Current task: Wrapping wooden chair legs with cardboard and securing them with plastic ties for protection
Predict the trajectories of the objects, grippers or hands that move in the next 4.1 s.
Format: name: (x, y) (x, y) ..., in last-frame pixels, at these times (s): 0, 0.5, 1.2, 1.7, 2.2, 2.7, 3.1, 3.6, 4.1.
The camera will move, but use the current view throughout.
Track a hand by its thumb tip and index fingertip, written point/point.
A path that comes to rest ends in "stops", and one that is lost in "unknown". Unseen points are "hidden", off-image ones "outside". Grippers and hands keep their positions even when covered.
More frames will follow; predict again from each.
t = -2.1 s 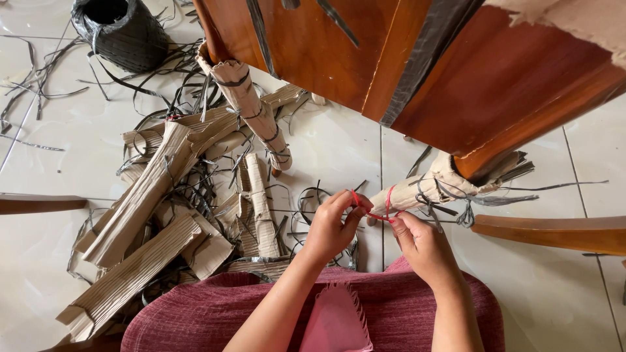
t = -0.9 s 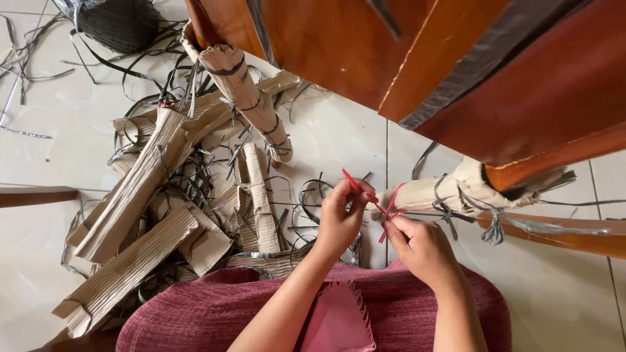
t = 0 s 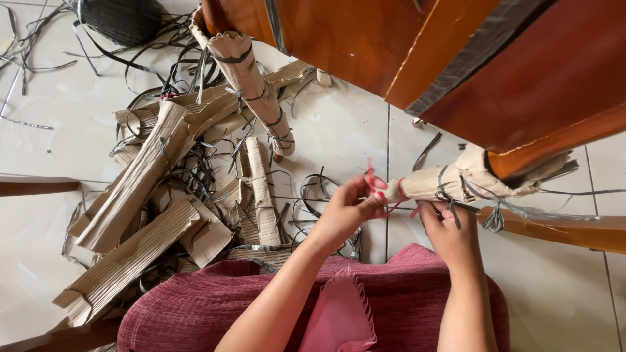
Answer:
red plastic tie: (390, 194) (398, 194) (403, 195) (402, 200) (403, 198) (408, 195) (406, 196) (398, 197) (398, 199)
left hand: (383, 191)/(384, 184) (403, 205)/(404, 204) (406, 204)/(405, 205) (409, 202)/(408, 202) (414, 207)/(410, 201) (408, 209)/(405, 198) (407, 206)/(408, 195) (364, 189)/(405, 192) (409, 216)/(405, 195)
right hand: (417, 191)/(417, 210) (421, 222)/(426, 239) (393, 228)/(406, 242) (402, 211)/(398, 218) (409, 202)/(407, 205) (415, 206)/(414, 204) (417, 207)/(427, 202) (402, 194)/(420, 200) (406, 191)/(417, 201)

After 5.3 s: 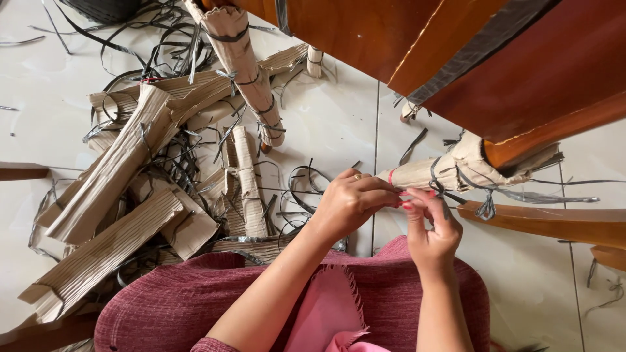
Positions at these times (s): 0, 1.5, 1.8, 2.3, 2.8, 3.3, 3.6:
left hand: (394, 198)/(392, 202) (384, 203)/(387, 191) (398, 238)/(393, 195) (383, 210)/(367, 171) (384, 199)/(356, 155) (382, 204)/(373, 159) (386, 204)/(376, 175)
right hand: (408, 200)/(408, 192) (398, 200)/(399, 197) (404, 208)/(398, 206) (398, 205)/(396, 200) (395, 203)/(395, 200) (394, 204)/(392, 202) (392, 203)/(389, 204)

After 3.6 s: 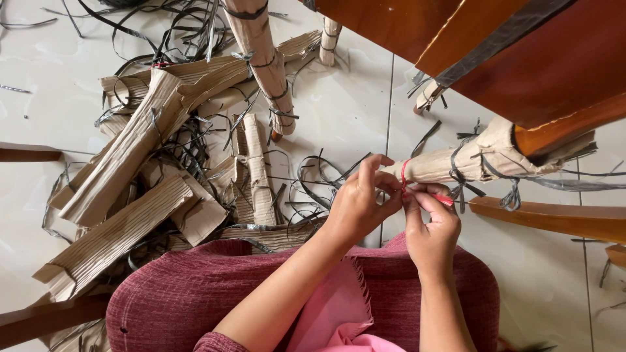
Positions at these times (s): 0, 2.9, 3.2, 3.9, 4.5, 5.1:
dark gray plastic tie: hidden (338, 175) (321, 197) (330, 192) (352, 194) (420, 143)
left hand: (399, 194)/(390, 165) (375, 322)/(372, 293) (346, 270)/(349, 269) (325, 209)/(311, 195) (323, 184)/(328, 191) (344, 173)/(340, 156)
right hand: (405, 194)/(403, 194) (347, 189)/(344, 183) (319, 201)/(335, 216) (335, 191)/(332, 198) (392, 213)/(389, 211) (437, 176)/(435, 174)

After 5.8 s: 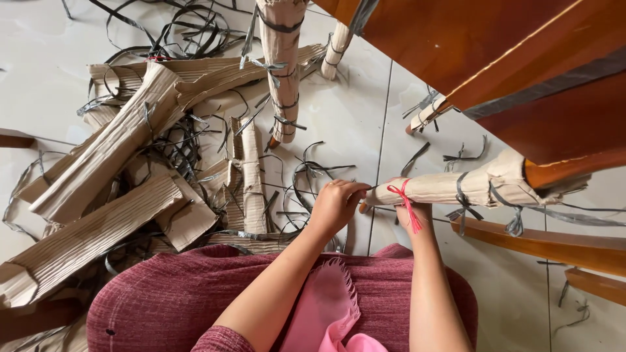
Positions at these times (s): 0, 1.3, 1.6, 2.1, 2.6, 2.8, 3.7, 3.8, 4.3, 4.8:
dark gray plastic tie: (374, 190) (381, 205) stops
left hand: (365, 192)/(368, 190) (387, 216)/(390, 217) (379, 215)/(381, 214) (385, 223)/(386, 221) (381, 219)/(378, 214) (384, 228)/(383, 219) (380, 200)/(382, 210) (379, 202)/(382, 210) (379, 206)/(383, 208) (380, 205)/(379, 211)
right hand: (390, 186)/(386, 183) (370, 238)/(372, 251) (392, 210)/(390, 217) (375, 207)/(373, 207) (381, 206)/(384, 215) (380, 206)/(385, 215) (377, 205)/(380, 222) (376, 206)/(379, 223) (377, 209)/(382, 226) (374, 211)/(378, 228)

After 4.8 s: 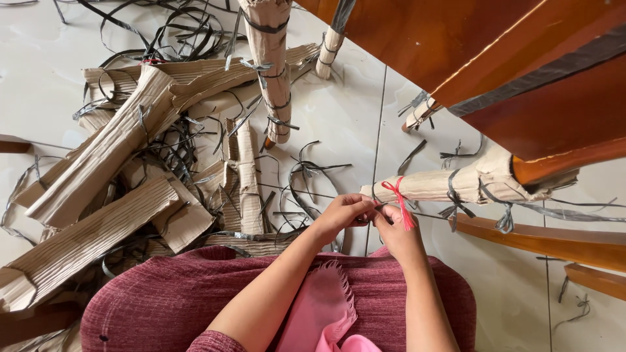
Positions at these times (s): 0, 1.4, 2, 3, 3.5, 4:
dark gray plastic tie: (376, 199) (371, 202) (370, 202) (367, 204) (363, 198) (363, 198)
left hand: (375, 202)/(375, 209) (372, 208)/(372, 207) (370, 208)/(370, 207) (365, 212)/(364, 209) (367, 217)/(364, 215) (372, 217)/(373, 214)
right hand: (369, 208)/(375, 225) (358, 226)/(368, 237) (359, 231)/(366, 237) (357, 243)/(359, 240) (357, 242)/(359, 240) (365, 239)/(363, 242)

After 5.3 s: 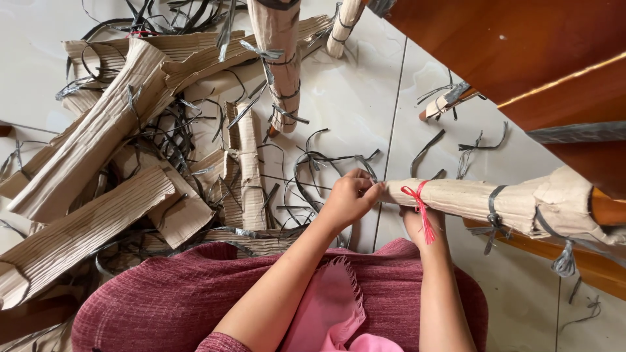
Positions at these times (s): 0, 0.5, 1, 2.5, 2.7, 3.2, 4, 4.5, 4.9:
dark gray plastic tie: (376, 180) (383, 181) (382, 179) (385, 198) (382, 197) (381, 203) (383, 204) (379, 203) (381, 198)
left hand: (378, 188)/(370, 201) (382, 200)/(361, 202) (370, 194)/(373, 181) (382, 219)/(382, 219) (382, 223)/(383, 222) (383, 225)/(386, 224) (380, 228)/(382, 229) (374, 221)/(376, 218) (367, 189)/(367, 190)
right hand: (395, 190)/(393, 193) (385, 183)/(373, 170) (395, 173)/(392, 171) (388, 225)/(382, 214) (393, 220)/(383, 206) (385, 218)/(383, 217) (380, 214)/(384, 218) (396, 210)/(386, 213) (417, 217)/(402, 220)

